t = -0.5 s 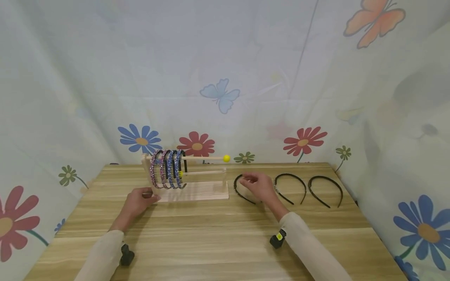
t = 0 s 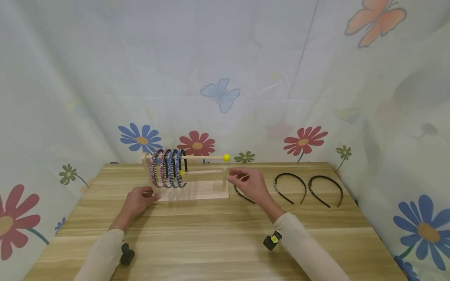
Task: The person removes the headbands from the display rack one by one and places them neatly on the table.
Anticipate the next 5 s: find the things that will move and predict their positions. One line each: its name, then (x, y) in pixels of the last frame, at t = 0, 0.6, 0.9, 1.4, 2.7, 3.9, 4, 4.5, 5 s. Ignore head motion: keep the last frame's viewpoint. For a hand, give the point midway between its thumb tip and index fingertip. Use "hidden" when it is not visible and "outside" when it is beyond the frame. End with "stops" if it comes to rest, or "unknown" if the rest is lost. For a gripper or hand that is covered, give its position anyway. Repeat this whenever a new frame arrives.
blue rhinestone headband: (179, 167) (179, 167) (179, 167) (178, 167) (189, 160) (206, 152) (207, 152) (218, 148) (234, 147)
right hand: (223, 173) (192, 173) (184, 175) (175, 178) (186, 173) (203, 163) (204, 162) (214, 158) (226, 158)

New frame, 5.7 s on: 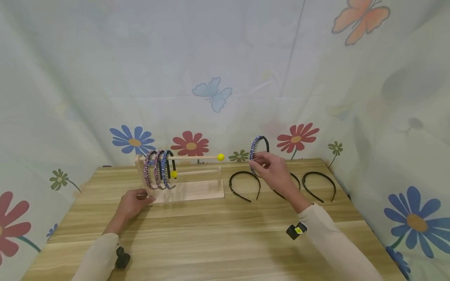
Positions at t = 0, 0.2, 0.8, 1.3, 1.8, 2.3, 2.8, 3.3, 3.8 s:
blue rhinestone headband: (258, 151) (268, 156) (291, 169) (312, 189) (332, 206) (340, 218) (342, 223) stops
right hand: (246, 160) (254, 161) (276, 172) (295, 185) (312, 197) (320, 205) (321, 208) (320, 210) (318, 211)

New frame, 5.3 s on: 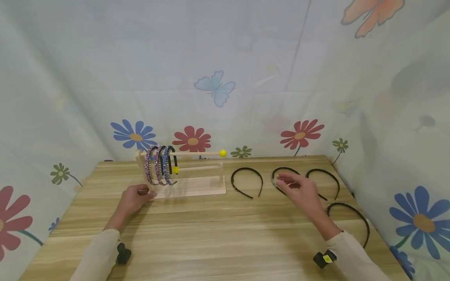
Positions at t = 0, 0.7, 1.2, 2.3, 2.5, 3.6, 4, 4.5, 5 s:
blue rhinestone headband: (167, 165) (167, 165) (167, 165) (166, 164) (166, 164) (174, 158) (177, 156) (182, 154) (188, 151)
right hand: (272, 177) (222, 167) (192, 167) (163, 173) (163, 174) (170, 170) (174, 167) (178, 164) (184, 161)

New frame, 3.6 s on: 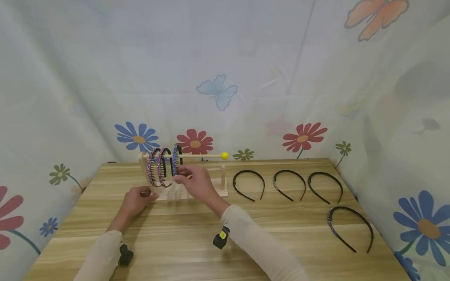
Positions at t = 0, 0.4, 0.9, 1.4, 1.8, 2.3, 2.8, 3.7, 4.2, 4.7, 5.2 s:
blue rhinestone headband: (176, 160) (180, 158) (184, 156) (190, 153) (200, 151) (211, 149) (222, 146) (256, 152) (269, 163) (283, 180) (290, 197)
right hand: (172, 172) (176, 169) (180, 166) (186, 163) (194, 161) (205, 157) (216, 156) (244, 161) (256, 167) (267, 179) (275, 192)

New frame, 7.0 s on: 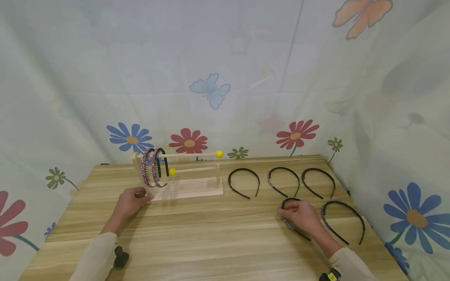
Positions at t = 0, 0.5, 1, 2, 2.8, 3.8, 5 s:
pink rhinestone headband: (157, 167) (157, 167) (157, 167) (157, 167) (157, 167) (158, 166) (167, 159)
right hand: (276, 208) (275, 210) (269, 192) (208, 170) (164, 170) (151, 176) (162, 169)

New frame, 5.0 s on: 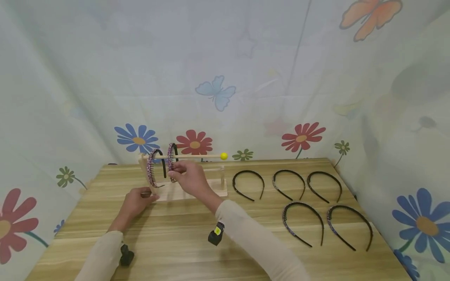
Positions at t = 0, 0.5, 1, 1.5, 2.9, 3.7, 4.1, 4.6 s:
pink rhinestone headband: (172, 160) (183, 157) (188, 155) (194, 151) (228, 147) (239, 165) (245, 178) (253, 193)
right hand: (167, 170) (178, 165) (183, 162) (189, 158) (220, 153) (228, 166) (232, 177) (238, 190)

